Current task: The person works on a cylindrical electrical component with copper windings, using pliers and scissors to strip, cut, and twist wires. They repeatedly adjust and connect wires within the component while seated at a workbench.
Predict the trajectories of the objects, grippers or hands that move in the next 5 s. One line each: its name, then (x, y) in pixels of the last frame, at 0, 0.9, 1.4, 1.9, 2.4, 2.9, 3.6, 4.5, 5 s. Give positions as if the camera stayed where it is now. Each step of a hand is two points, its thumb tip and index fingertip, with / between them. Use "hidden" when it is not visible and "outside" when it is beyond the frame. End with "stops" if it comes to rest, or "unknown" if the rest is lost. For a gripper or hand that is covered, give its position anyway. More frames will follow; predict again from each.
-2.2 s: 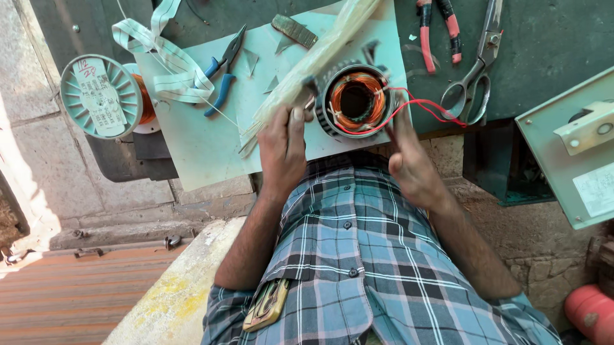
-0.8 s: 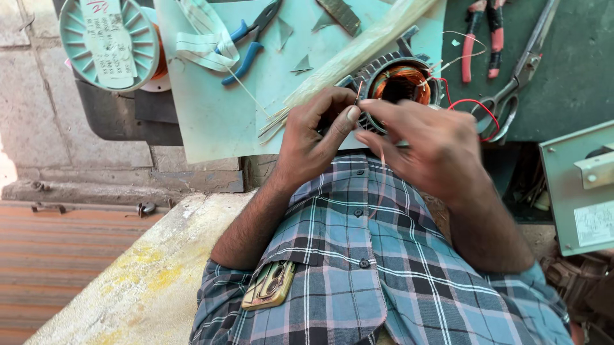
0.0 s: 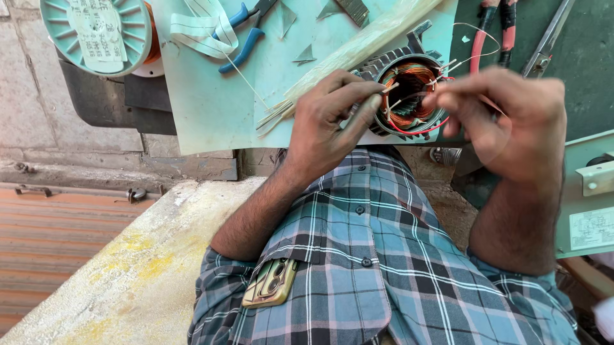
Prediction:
left hand: (377, 101)/(381, 88) (381, 117)/(380, 107) (383, 118)/(381, 108) (378, 118)/(386, 108) (386, 116)/(389, 105) (389, 120)/(392, 110) (384, 102)/(383, 100) (390, 112)/(391, 98) (387, 112)/(392, 104)
right hand: (442, 86)/(436, 86) (415, 147)/(424, 136) (408, 117)/(400, 102) (422, 114)/(402, 105) (416, 112)/(407, 101) (411, 103)/(415, 95) (391, 123)/(396, 109) (423, 123)/(408, 114) (408, 118)/(408, 109)

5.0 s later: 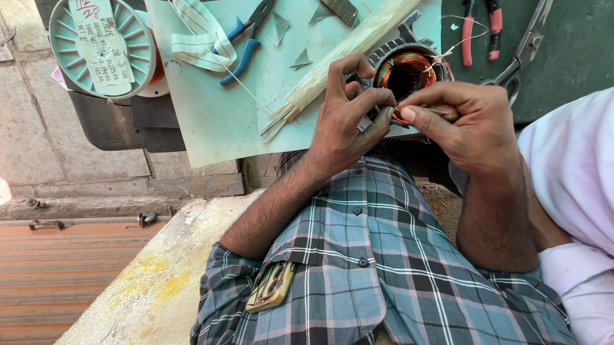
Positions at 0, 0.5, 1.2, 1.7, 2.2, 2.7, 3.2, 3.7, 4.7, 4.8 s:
right hand: (408, 113)/(407, 104) (397, 97)/(402, 87) (400, 120)/(397, 100) (411, 122)/(398, 100) (413, 127)/(398, 105) (410, 134)/(411, 107) (399, 134)/(400, 102) (411, 128)/(401, 103) (403, 111)/(405, 102) (404, 103)/(409, 97)

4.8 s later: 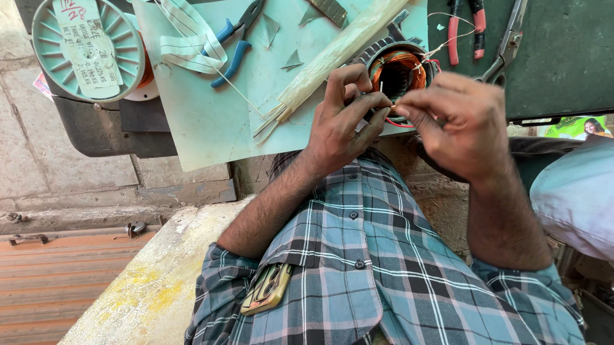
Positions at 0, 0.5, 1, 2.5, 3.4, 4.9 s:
right hand: (399, 106)/(404, 100) (392, 92)/(401, 78) (393, 114)/(398, 105) (395, 112)/(401, 104) (391, 99)/(411, 76) (528, 47)/(540, 9)

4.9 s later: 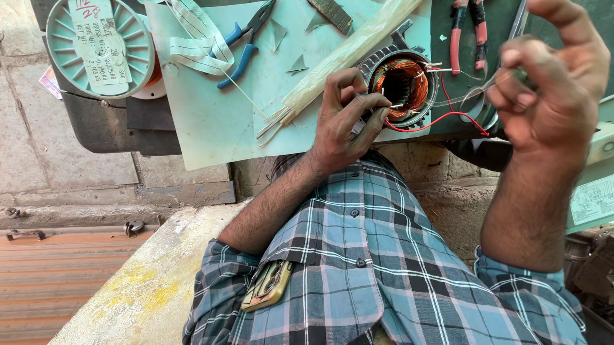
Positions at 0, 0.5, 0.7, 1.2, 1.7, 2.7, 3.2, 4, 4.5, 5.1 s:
right hand: (527, 55)/(538, 19) (504, 115)/(533, 92) (403, 134)/(427, 126) (404, 129)/(412, 116) (394, 131)/(406, 123) (396, 125)/(403, 121) (406, 96)/(420, 89) (409, 118)/(416, 111) (391, 107)/(397, 97) (391, 131)/(397, 120)

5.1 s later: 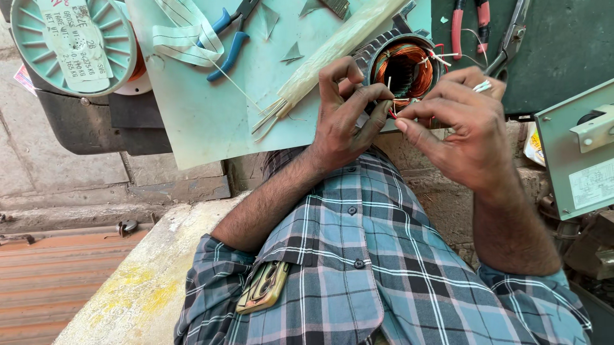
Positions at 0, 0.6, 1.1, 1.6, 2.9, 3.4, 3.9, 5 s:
right hand: (397, 128)/(403, 115) (399, 105)/(414, 95) (405, 123)/(413, 109) (404, 106)/(416, 98) (412, 118)/(421, 105) (403, 117)/(414, 102) (414, 113)/(427, 89) (406, 96)/(422, 79)

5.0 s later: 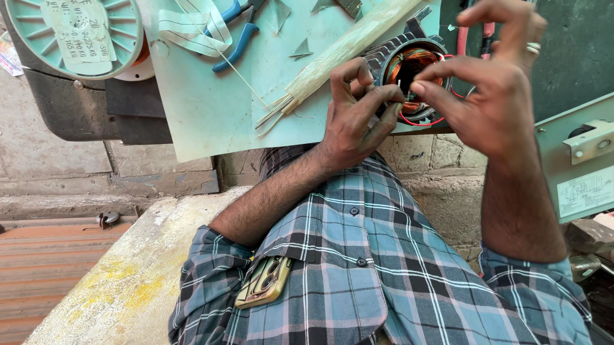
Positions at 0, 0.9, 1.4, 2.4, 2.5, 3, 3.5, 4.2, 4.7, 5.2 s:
motor stator with copper windings and lead wires: (415, 77) (407, 74) (412, 76) (415, 84) (417, 85) (415, 84) (416, 87) (422, 96) (418, 99) (415, 103)
left hand: (394, 105)/(397, 93) (391, 98)/(389, 89) (392, 108)/(399, 90) (404, 155)/(412, 148) (404, 155)/(410, 147) (400, 153)/(408, 139) (403, 151)/(412, 141) (397, 156)/(410, 146) (398, 156)/(406, 150) (401, 169)/(418, 164)
right hand: (409, 94)/(426, 78) (397, 170)/(403, 159) (405, 185)/(411, 174) (404, 163)/(412, 160) (416, 164)/(431, 152) (414, 158)/(418, 150) (421, 148)/(418, 144) (422, 156)/(427, 151) (484, 235)/(460, 188) (454, 134)/(426, 141)

